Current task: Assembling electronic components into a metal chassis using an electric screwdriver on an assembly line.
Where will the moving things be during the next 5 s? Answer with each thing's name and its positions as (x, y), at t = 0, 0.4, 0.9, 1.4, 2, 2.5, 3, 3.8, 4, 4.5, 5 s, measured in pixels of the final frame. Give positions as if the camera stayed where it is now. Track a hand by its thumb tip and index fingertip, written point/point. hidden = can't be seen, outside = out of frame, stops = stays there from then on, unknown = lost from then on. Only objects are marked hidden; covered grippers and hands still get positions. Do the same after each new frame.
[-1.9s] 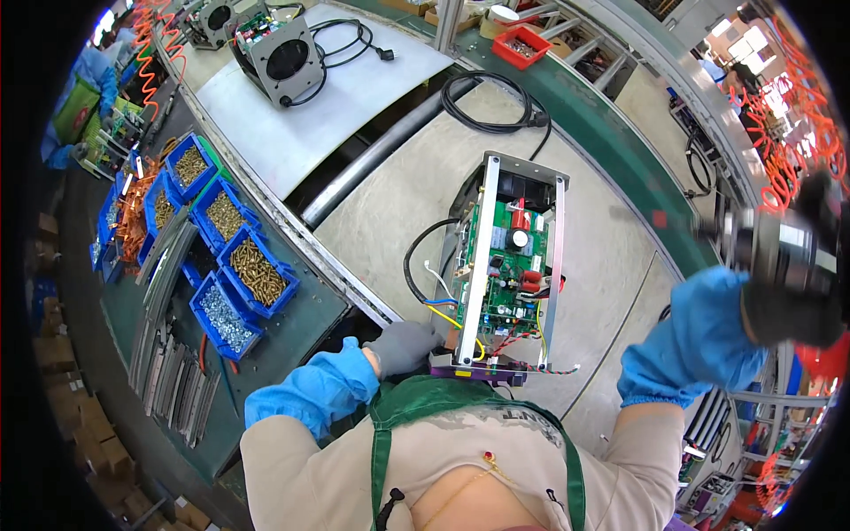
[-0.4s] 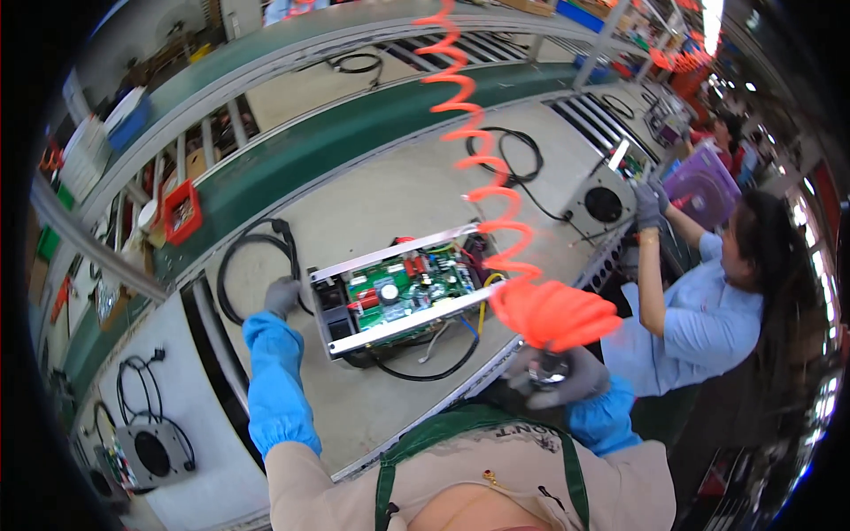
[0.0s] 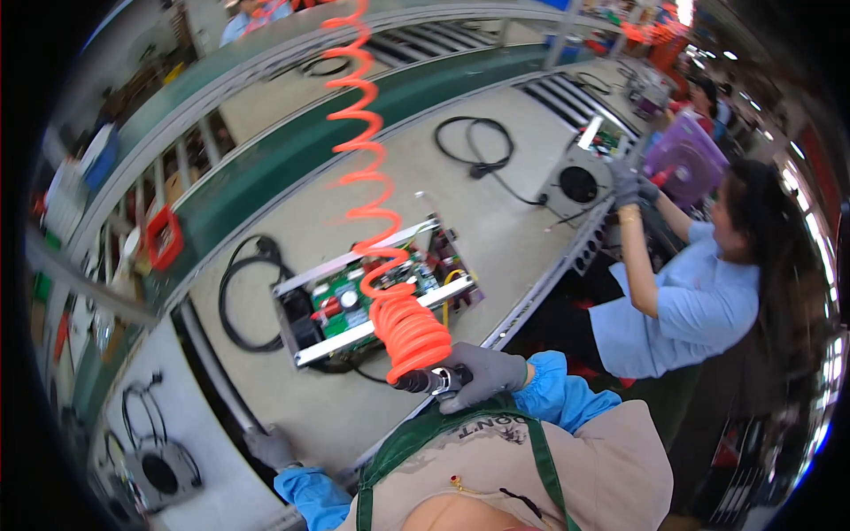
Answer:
silver power screwdriver with orange coiled hose: (441, 380) (431, 381) (398, 402) (375, 407) (367, 402) (368, 414) (382, 427) (306, 489) (290, 488) (254, 476) (261, 425)
metal chassis with circuit board and purple panel: (153, 478) (153, 478) (153, 478) (153, 478) (153, 478) (150, 479) (164, 458) (168, 452) stops
beige pallet board: (352, 299) (339, 318) (343, 303) (330, 318) (309, 326) stops
white pallet board: (179, 445) (179, 445) (179, 445) (179, 445) (171, 455) (185, 458) (199, 439) (197, 421) (203, 424) (201, 428) (216, 448)
left hand: (265, 427)/(247, 424) (286, 438)/(275, 443) (283, 432)/(279, 430) (299, 422)/(301, 423) (189, 484)/(188, 498) (185, 489)/(182, 492) (206, 469)/(203, 469) (209, 464)/(205, 463) (211, 464)/(204, 461) (221, 462)/(214, 458) (239, 463)/(227, 455)
right hand: (451, 412)/(419, 382) (437, 409)/(412, 383) (408, 433)/(391, 410) (382, 437)/(368, 414) (378, 430)/(367, 411) (378, 439)/(365, 412) (389, 445)/(379, 422) (329, 493)/(297, 478) (310, 497)/(281, 479) (270, 494)/(249, 472) (241, 421)/(244, 409)

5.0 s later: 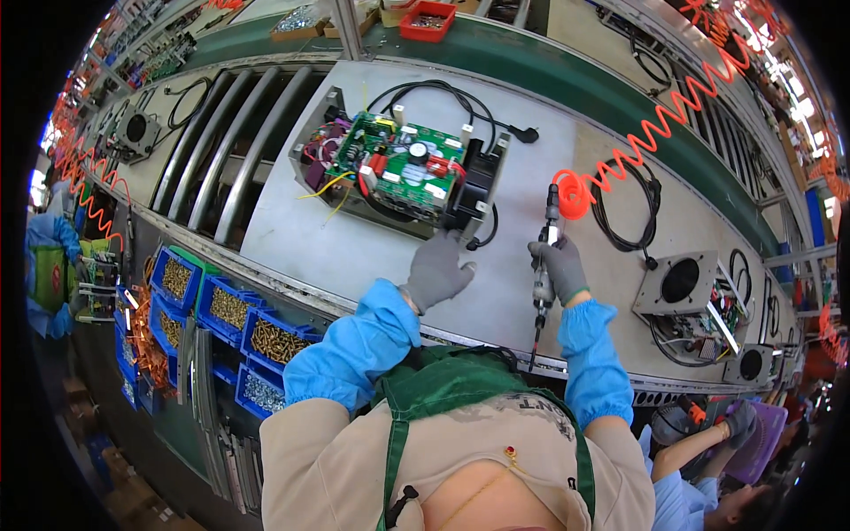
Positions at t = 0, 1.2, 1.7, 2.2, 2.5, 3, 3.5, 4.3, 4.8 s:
silver power screwdriver with orange coiled hose: (545, 272) (507, 257) (505, 254) (527, 238) (536, 232) (500, 334) (471, 330) (427, 350) (438, 376)
metal chassis with circuit board and purple panel: (401, 166) (425, 194) (425, 189) (448, 178) (455, 169) (408, 190) stops
left hand: (473, 268)/(457, 244) (350, 253)/(332, 244) (412, 283)/(408, 271) (436, 318)/(435, 301) (433, 316)/(431, 301) (477, 329)/(477, 315) (399, 336)/(382, 307) (226, 294)/(224, 291) (227, 296)/(227, 279)
right hand: (532, 249)/(539, 242) (491, 235)/(504, 245) (498, 240)/(504, 231) (528, 224)/(533, 221) (545, 222)/(537, 213) (479, 334)/(474, 329) (496, 357)/(479, 337) (438, 375)/(432, 349) (437, 407)/(431, 355)

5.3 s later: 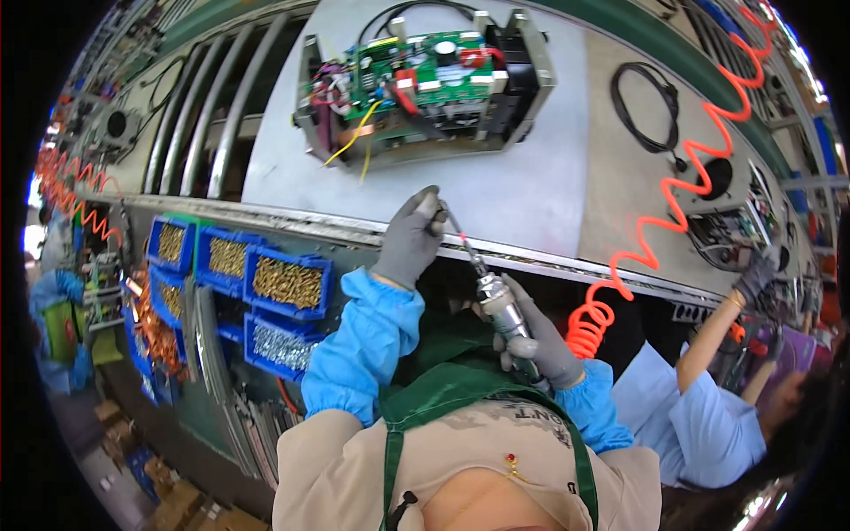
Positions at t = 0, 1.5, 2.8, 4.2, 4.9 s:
silver power screwdriver with orange coiled hose: (502, 308) (460, 275) (410, 254) (417, 273) (408, 271)
metal chassis with circuit board and purple panel: (422, 90) (422, 90) (411, 103) (422, 114) (422, 112)
small brass screw: (440, 200) (409, 172) (370, 164) (389, 173) (388, 177)
left hand: (430, 198)/(436, 189) (366, 169)/(378, 164) (360, 166)/(356, 160) (386, 180)/(375, 169) (380, 191)/(372, 182)
right hand: (509, 349)/(504, 282) (469, 306)/(462, 251) (403, 285)/(418, 232) (415, 299)/(424, 249) (409, 299)/(416, 250)

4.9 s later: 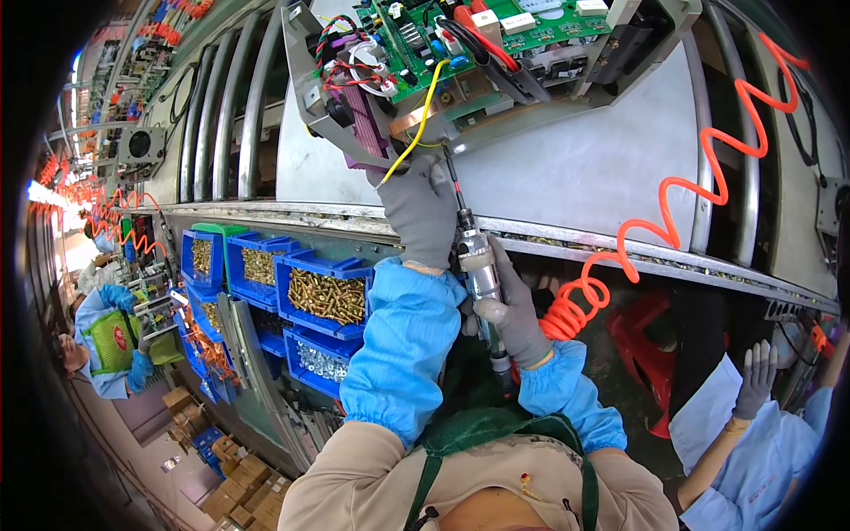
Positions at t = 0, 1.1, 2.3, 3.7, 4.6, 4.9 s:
silver power screwdriver with orange coiled hose: (478, 268) (551, 282) (585, 241) (562, 316) (559, 319) (556, 320)
metal chassis with circuit board and purple panel: (478, 60) (496, 55) (494, 63) stops
small brass screw: (445, 149) (515, 153) hidden (488, 182) stops
left hand: (437, 167)/(426, 156) (460, 182)/(450, 162) (479, 188)/(480, 172) (472, 170)/(489, 182) (472, 176)/(489, 180) (465, 171)/(482, 167)
right hand: (479, 308)/(488, 240) (556, 324)/(559, 253) (601, 234)/(585, 201) (570, 380)/(571, 281) (562, 382)/(567, 287) (557, 382)/(566, 289)

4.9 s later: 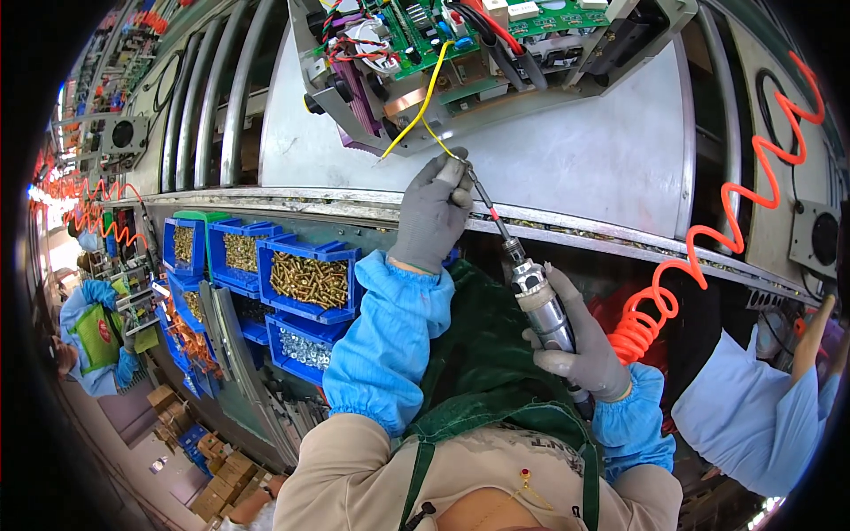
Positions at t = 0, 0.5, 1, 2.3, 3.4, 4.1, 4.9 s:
silver power screwdriver with orange coiled hose: (539, 303) (539, 304) (533, 307) (525, 299) (511, 269) (485, 254) (464, 253)
metal chassis with circuit board and purple panel: (485, 50) (485, 50) (485, 50) (485, 50) (461, 61) (458, 65) (448, 65)
small brass screw: (469, 166) (469, 173) (460, 174) (455, 179) (453, 140) (430, 134) hidden
left hand: (448, 155)/(465, 152) (430, 161)/(453, 165) (445, 152)/(465, 177) (447, 161)/(465, 177) (431, 134)/(432, 134) (424, 139)/(412, 127) (421, 128)/(408, 131)
right hand: (542, 364)/(548, 272) (547, 367)/(546, 272) (540, 370)/(540, 275) (534, 359)/(529, 272) (510, 322)/(516, 242) (484, 301)/(490, 224) (456, 295)/(475, 222)

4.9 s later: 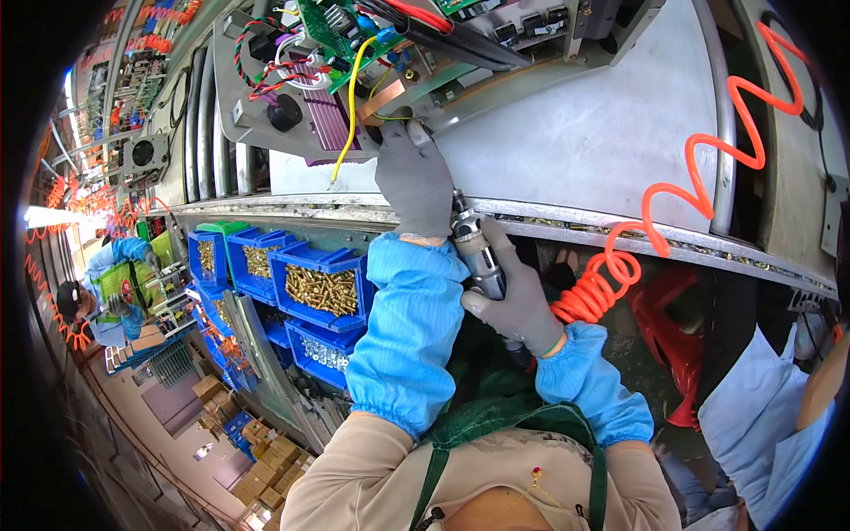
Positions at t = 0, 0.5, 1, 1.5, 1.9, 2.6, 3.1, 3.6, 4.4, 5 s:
silver power screwdriver with orange coiled hose: (477, 255) (475, 261) (477, 257) (476, 256) (480, 254) (606, 311) (614, 318) (622, 311) (586, 349) (502, 365)
metal chassis with circuit board and purple panel: (432, 53) (431, 52) (435, 50) (438, 50) (448, 40) (436, 8) stops
left hand: (419, 124)/(407, 127) (413, 122)/(399, 132) (413, 124)/(397, 131) (413, 120)/(402, 130) (422, 125)/(403, 129) (520, 61)/(466, 48) (366, 113)/(358, 102) (323, 105)/(268, 60) (330, 258)/(327, 248) (344, 283)/(355, 268)
right hand: (469, 300)/(489, 220) (469, 295)/(477, 222) (478, 290)/(479, 218) (471, 287)/(480, 214) (477, 286)/(483, 211) (634, 349)/(585, 293) (646, 349)/(594, 307) (646, 330)/(593, 298) (609, 391)/(576, 327) (531, 431)/(498, 304)

